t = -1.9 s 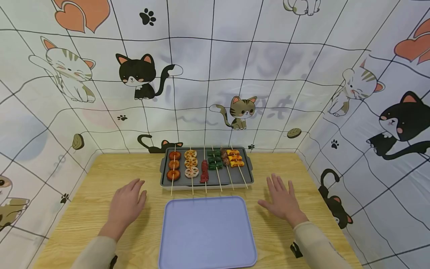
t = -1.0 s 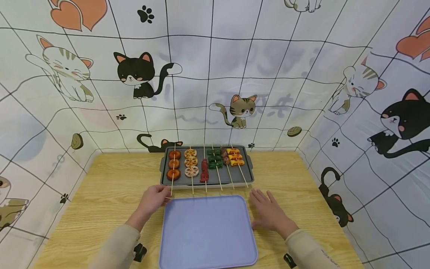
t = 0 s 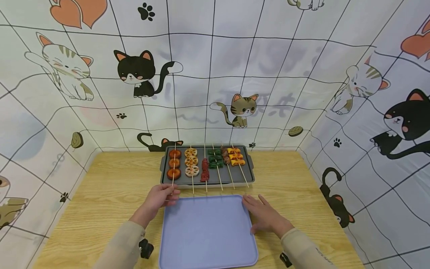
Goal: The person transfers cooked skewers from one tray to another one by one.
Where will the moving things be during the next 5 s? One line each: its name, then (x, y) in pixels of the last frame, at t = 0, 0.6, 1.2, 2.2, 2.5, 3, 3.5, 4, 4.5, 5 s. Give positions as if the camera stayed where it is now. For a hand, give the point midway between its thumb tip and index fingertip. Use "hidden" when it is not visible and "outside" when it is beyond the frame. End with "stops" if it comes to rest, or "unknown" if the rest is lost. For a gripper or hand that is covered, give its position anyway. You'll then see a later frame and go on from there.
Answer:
mushroom skewer: (174, 163) (173, 160) (166, 165) (172, 200) (173, 211) (173, 220) stops
left hand: (177, 187) (175, 186) (173, 194) (172, 239) (171, 252) (168, 261) (173, 260) (176, 259) (173, 257) (168, 217)

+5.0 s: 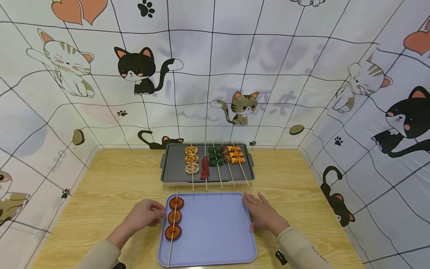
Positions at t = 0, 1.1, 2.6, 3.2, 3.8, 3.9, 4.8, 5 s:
lotus root skewer: (191, 160) (191, 160) (191, 157) (189, 148) (193, 153) (192, 154) (190, 176) (190, 183)
left hand: (167, 214) (198, 191) (197, 183) (195, 177) (196, 182) (196, 183) (191, 208) (190, 217)

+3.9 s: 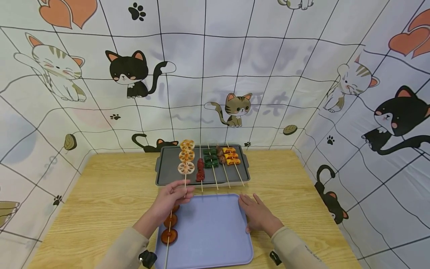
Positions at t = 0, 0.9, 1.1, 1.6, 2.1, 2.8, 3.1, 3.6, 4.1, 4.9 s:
lotus root skewer: (187, 156) (185, 179) (185, 186) (188, 202) (191, 214) (189, 220) stops
left hand: (191, 186) (186, 211) (186, 220) (186, 241) (190, 254) (191, 260) (192, 260) (192, 258) (189, 260) (181, 251)

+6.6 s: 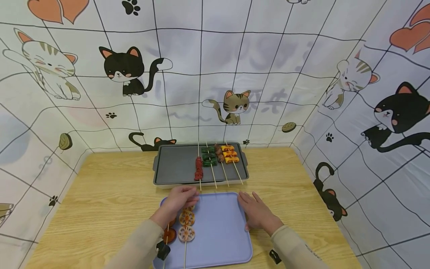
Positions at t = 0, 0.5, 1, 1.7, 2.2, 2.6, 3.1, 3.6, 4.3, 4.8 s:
red meat skewer: (199, 168) (199, 168) (199, 168) (197, 165) (198, 170) (194, 182) (190, 201) (191, 217) (196, 228) (201, 227)
left hand: (198, 190) (204, 188) (206, 188) (203, 185) (203, 193) (198, 205) (191, 228) (187, 247) (196, 260) (205, 258)

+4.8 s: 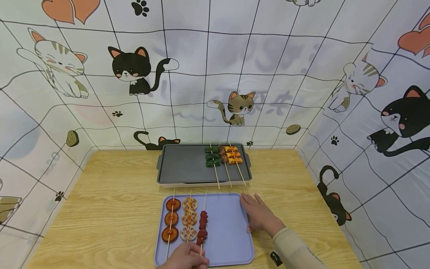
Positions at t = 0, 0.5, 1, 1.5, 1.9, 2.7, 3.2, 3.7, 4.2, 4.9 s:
left hand: (207, 258) (209, 257) (207, 261) (204, 263) (201, 260) (170, 211) (161, 214) (163, 221) stops
right hand: (247, 215) (247, 215) (247, 215) (247, 215) (247, 215) (246, 215) (242, 205) (232, 196) (223, 188) (219, 183)

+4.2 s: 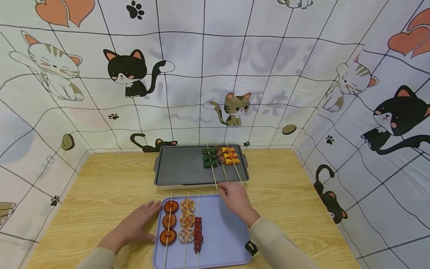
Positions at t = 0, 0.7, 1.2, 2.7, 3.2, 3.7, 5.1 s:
green pepper skewer: (210, 158) (209, 158) (208, 156) (210, 170) (210, 187) (210, 203) (209, 213)
right hand: (221, 189) (217, 184) (212, 178) (217, 211) (220, 233) (224, 250) (220, 254)

